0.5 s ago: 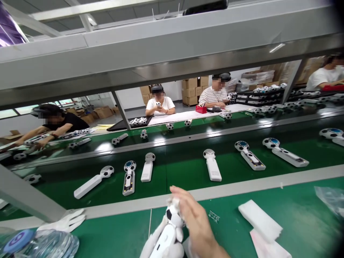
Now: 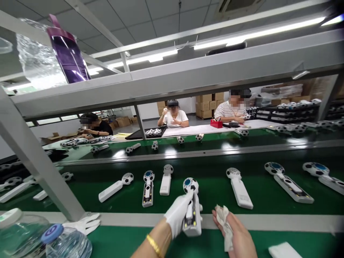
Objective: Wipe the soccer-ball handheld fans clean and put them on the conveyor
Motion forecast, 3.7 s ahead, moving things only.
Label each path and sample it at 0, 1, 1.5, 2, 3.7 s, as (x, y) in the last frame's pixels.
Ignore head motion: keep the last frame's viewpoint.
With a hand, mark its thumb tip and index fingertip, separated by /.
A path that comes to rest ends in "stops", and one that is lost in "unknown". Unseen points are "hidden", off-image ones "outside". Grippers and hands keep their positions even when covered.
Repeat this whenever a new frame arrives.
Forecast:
white soccer-ball handheld fan: (191, 206) (203, 179) stops
white soccer-ball handheld fan: (167, 179) (189, 241) (190, 245) hidden (203, 251)
crumpled white wiping cloth: (225, 225) (218, 223) (187, 217) (184, 222) (198, 216)
left hand: (193, 191)/(199, 199) (198, 252)/(200, 255) outside unknown
right hand: (225, 208)/(220, 208) (220, 210)/(208, 206) (192, 212)/(183, 213) (188, 221)/(182, 222) (201, 209)/(195, 213)

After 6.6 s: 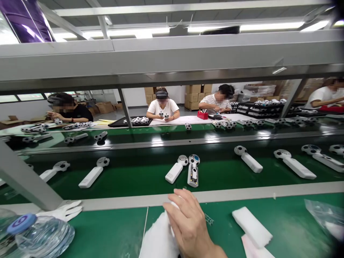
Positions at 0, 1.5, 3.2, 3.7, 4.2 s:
white soccer-ball handheld fan: (172, 221) (173, 225) hidden (183, 219) (182, 221)
crumpled white wiping cloth: (173, 206) (169, 212) (182, 212) (206, 207) (184, 202)
left hand: (172, 215)/(178, 214) (188, 223)/(190, 227) unknown
right hand: (176, 214)/(164, 208) (175, 207)/(165, 208) (192, 200)/(182, 196) (202, 187)/(195, 188) (185, 191)/(179, 189)

